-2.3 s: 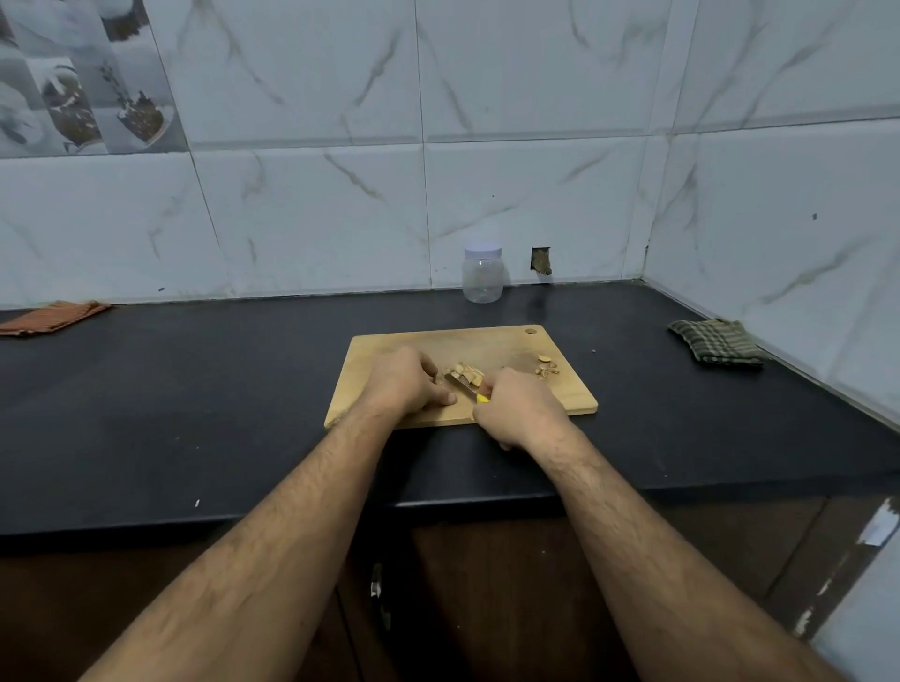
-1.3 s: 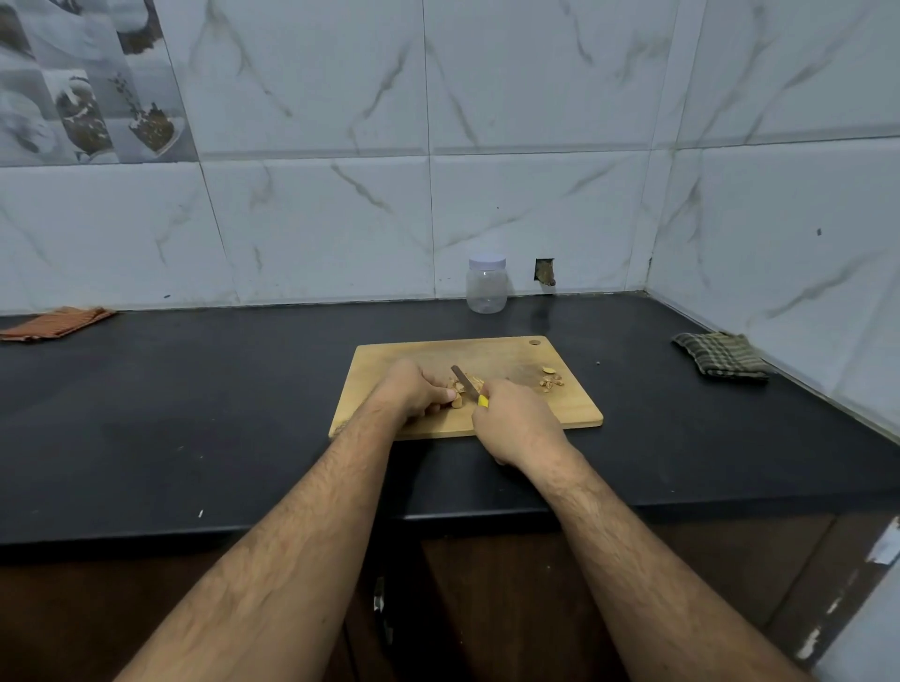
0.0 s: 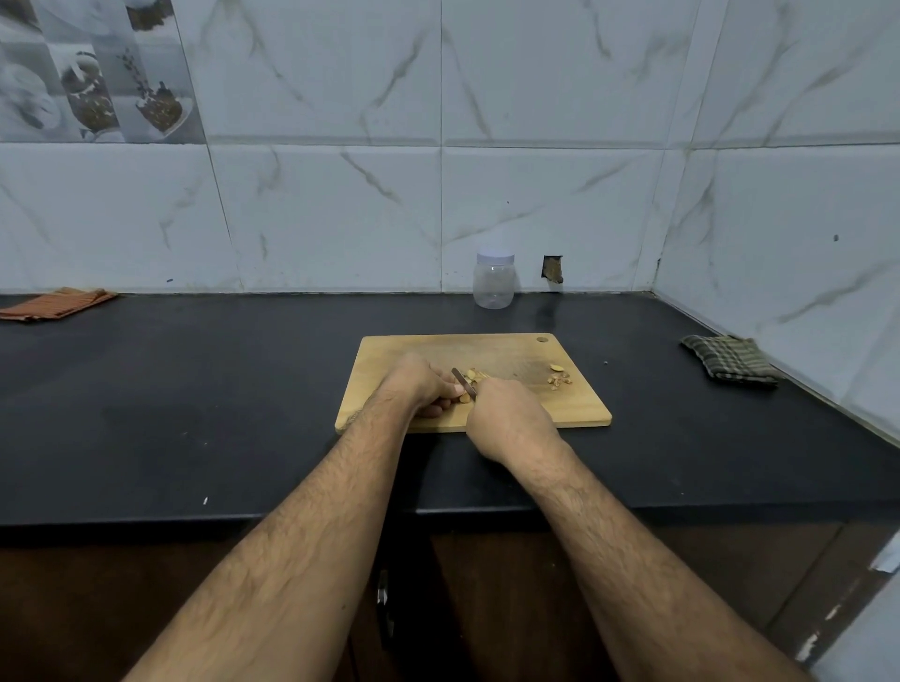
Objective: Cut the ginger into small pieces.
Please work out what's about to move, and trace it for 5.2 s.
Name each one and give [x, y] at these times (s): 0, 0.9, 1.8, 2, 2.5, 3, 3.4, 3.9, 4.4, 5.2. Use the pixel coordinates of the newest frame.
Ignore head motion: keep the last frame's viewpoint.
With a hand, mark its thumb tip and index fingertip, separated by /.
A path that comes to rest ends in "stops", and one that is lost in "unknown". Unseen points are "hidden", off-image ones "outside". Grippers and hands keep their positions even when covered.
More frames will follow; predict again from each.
yellow-handled knife: [474, 394] [477, 397] [489, 406] [487, 407] [482, 408] [484, 409] [481, 407] [468, 398] [486, 423] [482, 412]
right hand: [491, 408]/[476, 403] [490, 420]/[477, 415] [495, 415]/[489, 409] [491, 415]/[486, 409] [490, 415]/[481, 410] [488, 417]/[481, 413] [489, 418]/[480, 410] [482, 414]/[471, 410] [500, 442]/[489, 436] [485, 419]/[482, 411]

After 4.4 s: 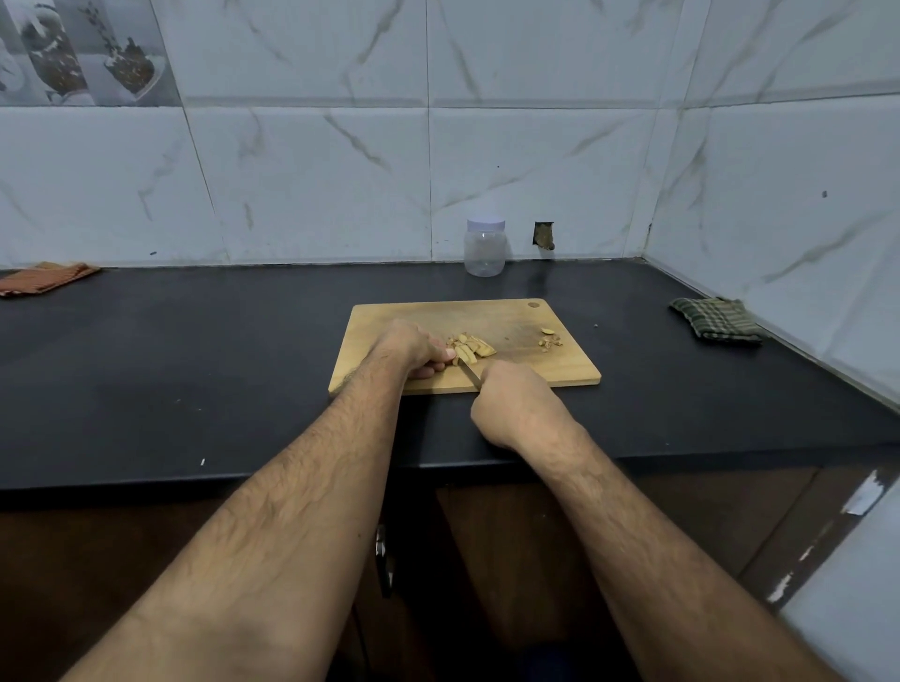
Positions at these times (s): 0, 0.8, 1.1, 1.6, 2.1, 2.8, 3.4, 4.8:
yellow-handled knife: [478, 382] [473, 373] [475, 372] [475, 371] [476, 371] [470, 365] [460, 361] [478, 378]
right hand: [491, 400]/[480, 396] [476, 380]/[474, 373] [477, 379]/[475, 371] [481, 377]/[474, 371] [481, 377]/[472, 366] [474, 372]/[463, 368] [474, 394]/[470, 383] [492, 402]/[489, 407]

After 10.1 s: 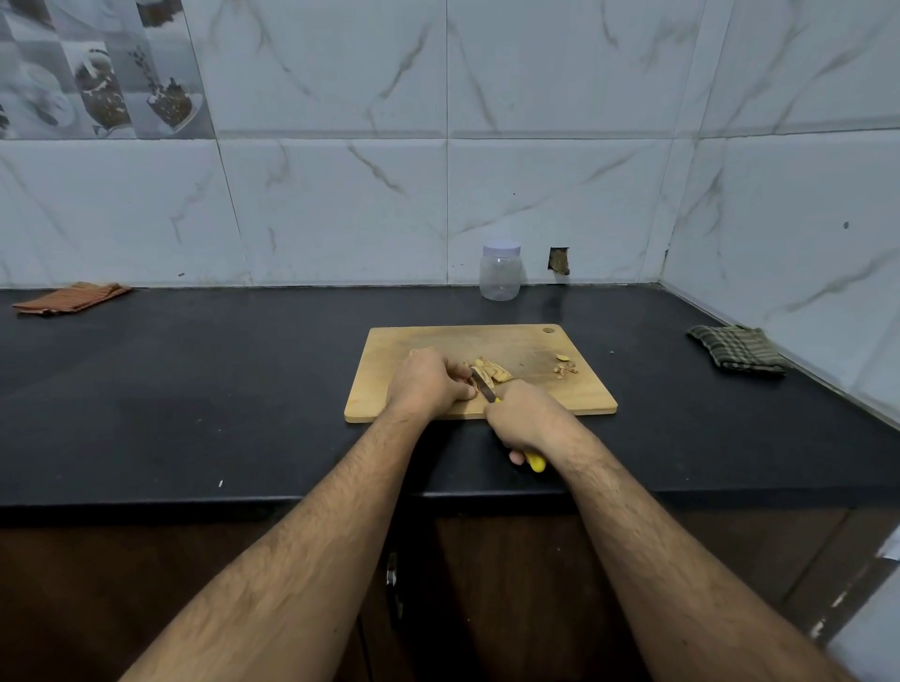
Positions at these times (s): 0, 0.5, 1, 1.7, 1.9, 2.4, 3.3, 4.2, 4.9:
right hand: [497, 412]/[489, 423] [501, 413]/[489, 423] [503, 406]/[496, 417] [498, 399]/[502, 420] [495, 399]/[498, 418] [497, 397]/[497, 413] [494, 398]/[501, 415] [509, 419]/[516, 433] [504, 416]/[507, 428]

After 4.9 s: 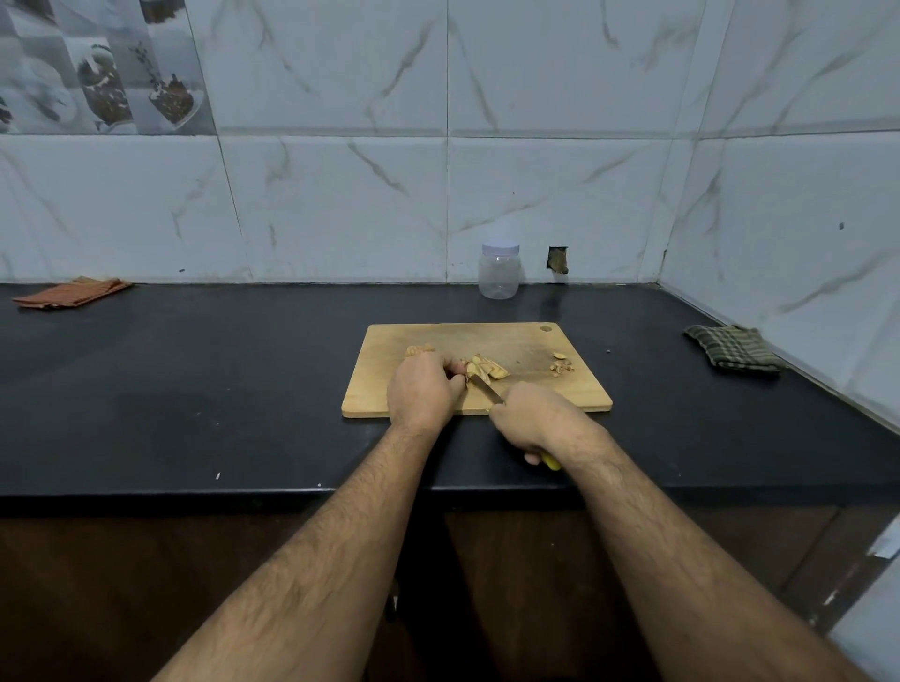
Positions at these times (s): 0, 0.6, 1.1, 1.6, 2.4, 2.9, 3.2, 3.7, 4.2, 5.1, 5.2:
yellow-handled knife: [502, 402] [490, 395] [514, 357] [581, 335] [562, 349] [502, 365] [509, 362] [509, 357] [498, 356] [521, 376] [522, 385]
left hand: [457, 373]/[463, 373] [462, 373]/[466, 363] [472, 373]/[470, 373] [465, 351]/[466, 345] [463, 351]/[466, 353] [397, 346]/[391, 330] [428, 349]/[414, 333] [460, 356]/[468, 361] [466, 361]/[469, 376] [487, 378]/[483, 380] [484, 378]/[477, 379]
right hand: [499, 412]/[502, 424] [496, 406]/[493, 423] [493, 369]/[499, 373] [568, 356]/[568, 360] [564, 365]/[561, 371] [509, 373]/[501, 369] [517, 369]/[505, 353] [503, 372]/[510, 379] [487, 385]/[495, 381] [534, 388]/[509, 350] [534, 398]/[507, 356]

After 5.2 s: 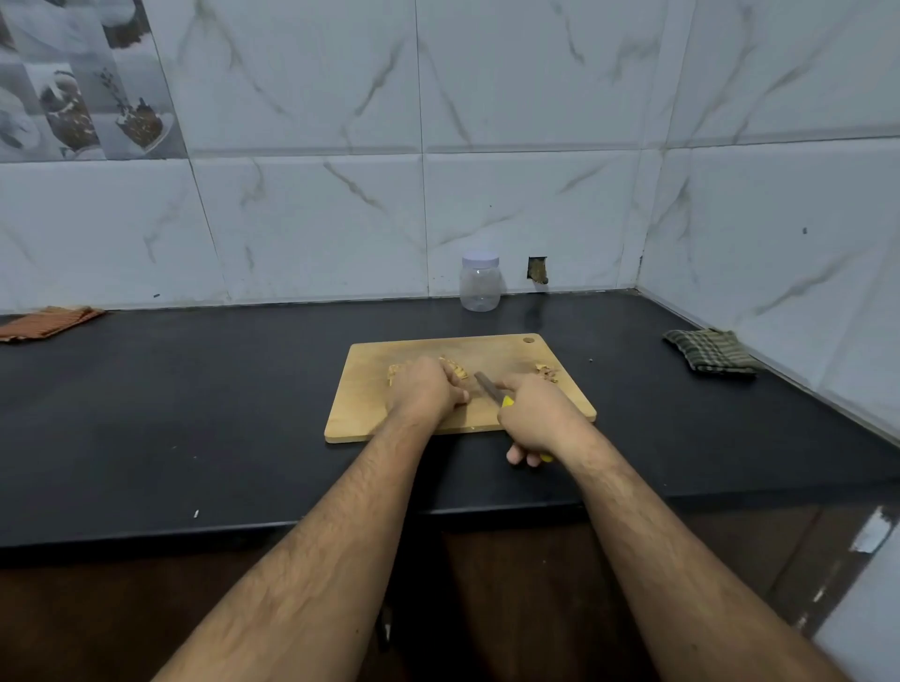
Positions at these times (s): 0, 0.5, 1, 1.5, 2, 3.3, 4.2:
yellow-handled knife: [506, 401] [495, 414] [494, 416] [492, 413] [510, 430] [506, 433] [492, 423]
right hand: [518, 413]/[490, 371] [505, 424]/[474, 400] [494, 416]/[475, 387] [495, 416]/[472, 390] [514, 433]/[486, 404] [513, 436]/[485, 405] [495, 430]/[466, 408]

